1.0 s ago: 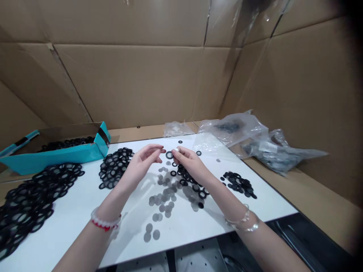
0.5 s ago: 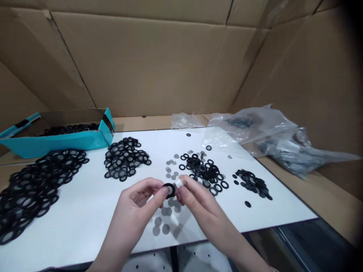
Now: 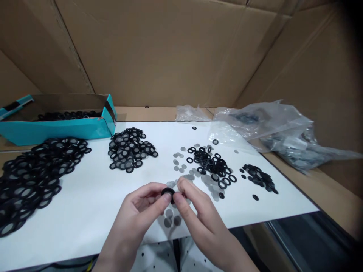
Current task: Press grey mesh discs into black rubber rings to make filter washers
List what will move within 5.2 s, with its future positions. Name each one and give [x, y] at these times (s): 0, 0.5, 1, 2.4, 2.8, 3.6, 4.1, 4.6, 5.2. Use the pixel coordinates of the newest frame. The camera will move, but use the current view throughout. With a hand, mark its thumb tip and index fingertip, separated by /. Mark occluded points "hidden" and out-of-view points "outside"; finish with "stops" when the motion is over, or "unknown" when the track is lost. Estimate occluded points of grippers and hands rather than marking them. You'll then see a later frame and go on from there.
black rubber ring: [168, 194] [164, 201] [167, 201] hidden hidden hidden hidden hidden hidden
grey mesh disc: [168, 196] [164, 203] [167, 203] hidden hidden hidden hidden hidden hidden
black rubber ring: [190, 160] [190, 160] [190, 160] [190, 160] [189, 159] [205, 165] [206, 170] [210, 170] [208, 194]
grey mesh disc: hidden hidden hidden hidden hidden [208, 167] [208, 171] [212, 171] [210, 197]
left hand: [171, 195]/[169, 192] [170, 202]/[167, 209] [170, 201]/[171, 196] [191, 161]/[191, 160] [196, 160]/[194, 161] [215, 170]/[205, 161] [215, 179]/[207, 167] [218, 175]/[210, 167] [217, 200]/[210, 197]
right hand: [175, 195]/[181, 210] [173, 209]/[174, 225] [174, 202]/[181, 222] [215, 180]/[213, 181] [214, 180]/[212, 182] [214, 166]/[213, 168] [219, 172]/[222, 183] [222, 174]/[224, 186] [226, 198]/[227, 210]

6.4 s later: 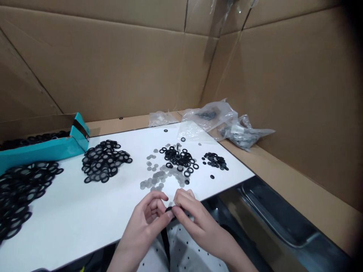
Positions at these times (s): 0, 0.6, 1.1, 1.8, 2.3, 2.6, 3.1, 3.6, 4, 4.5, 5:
black rubber ring: [170, 210] [174, 203] [171, 207] [141, 181] [126, 167] stops
grey mesh disc: hidden hidden [170, 208] [141, 181] [126, 167] stops
black rubber ring: [169, 165] [169, 165] [169, 165] [169, 165] [165, 163] [171, 165] [165, 177] [161, 184] [163, 203] [154, 202] [151, 213]
grey mesh disc: hidden hidden hidden hidden hidden [173, 167] [166, 178] [161, 186] [163, 206] [153, 204] [150, 215]
left hand: [173, 210]/[167, 202] [182, 203]/[171, 195] [173, 204]/[166, 194] [149, 166]/[150, 163] [164, 162]/[165, 162] [172, 164]/[170, 164] [170, 178]/[165, 173] [161, 183]/[157, 175] [164, 203]/[159, 191] [152, 201]/[148, 205] [150, 214]/[147, 205]
right hand: [174, 206]/[178, 220] [182, 199]/[190, 214] [177, 217]/[175, 207] [183, 175]/[177, 174] [181, 166]/[179, 164] [175, 165]/[178, 162] [176, 169]/[179, 178] [166, 179]/[172, 189] [169, 200]/[180, 214] [158, 206]/[159, 211] [155, 206]/[162, 217]

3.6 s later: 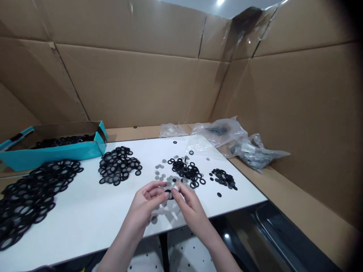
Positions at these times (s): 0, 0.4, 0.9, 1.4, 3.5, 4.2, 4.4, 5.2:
black rubber ring: [168, 193] [170, 213] [160, 210] [156, 220] outside outside hidden outside
grey mesh disc: [168, 195] [170, 215] [161, 212] [157, 222] hidden hidden hidden hidden
left hand: [169, 192]/[165, 184] [171, 212]/[167, 200] [160, 208]/[156, 211] [156, 221]/[154, 212] unknown
right hand: [174, 189]/[179, 200] [176, 209]/[185, 225] [165, 214]/[165, 219] [162, 213]/[168, 225] outside outside outside outside

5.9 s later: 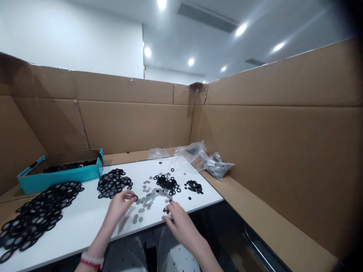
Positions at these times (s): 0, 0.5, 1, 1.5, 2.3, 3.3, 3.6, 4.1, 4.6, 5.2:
black rubber ring: hidden hidden [158, 185] [158, 196] [158, 211] [160, 217] [157, 220] [156, 217] [156, 217] hidden
grey mesh disc: hidden hidden [165, 189] [159, 197] [158, 213] hidden hidden hidden [156, 217] hidden
left hand: [138, 199]/[136, 199] [155, 185]/[156, 182] [158, 184]/[159, 183] [160, 198]/[161, 191] [157, 210]/[153, 211] [162, 214]/[156, 208] [161, 217]/[159, 210] [157, 217]/[154, 207] [158, 216]/[154, 209] [124, 177]/[125, 175]
right hand: [166, 217]/[164, 215] [167, 193]/[164, 194] [166, 188]/[164, 188] [160, 196]/[159, 197] [162, 212]/[161, 216] [165, 215]/[168, 226] [161, 214]/[167, 225] [160, 216]/[164, 226] [158, 224]/[159, 218] [155, 196]/[150, 193]

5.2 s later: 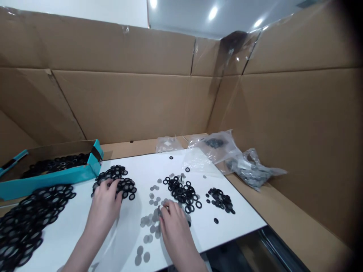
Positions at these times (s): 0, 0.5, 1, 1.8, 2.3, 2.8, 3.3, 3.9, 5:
black rubber ring: [165, 181] [165, 181] [167, 177] outside outside outside outside outside outside
grey mesh disc: hidden hidden [176, 199] outside outside outside outside hidden hidden
left hand: [121, 189]/[122, 183] [125, 173]/[123, 171] [167, 179]/[170, 178] outside outside outside outside outside outside
right hand: [165, 218]/[158, 214] [171, 215]/[164, 215] [178, 203]/[175, 206] outside outside outside outside outside outside

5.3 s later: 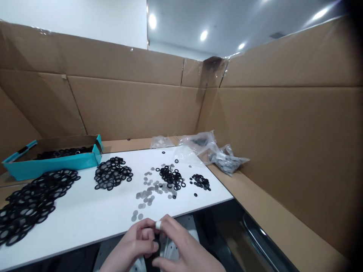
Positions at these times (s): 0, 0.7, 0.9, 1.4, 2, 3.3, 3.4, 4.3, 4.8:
black rubber ring: [158, 169] [158, 169] [158, 169] [156, 172] [155, 179] [152, 209] [152, 217] [156, 265] [156, 256]
grey mesh disc: hidden hidden hidden [162, 176] [156, 178] [151, 206] [151, 216] [155, 271] [155, 261]
right hand: [160, 262]/[155, 241] [159, 187]/[155, 186] [160, 187]/[155, 188] [162, 177]/[161, 178] [157, 176]/[159, 176] [155, 199]/[157, 208] [155, 208]/[156, 219] [160, 259]/outside [161, 251]/outside

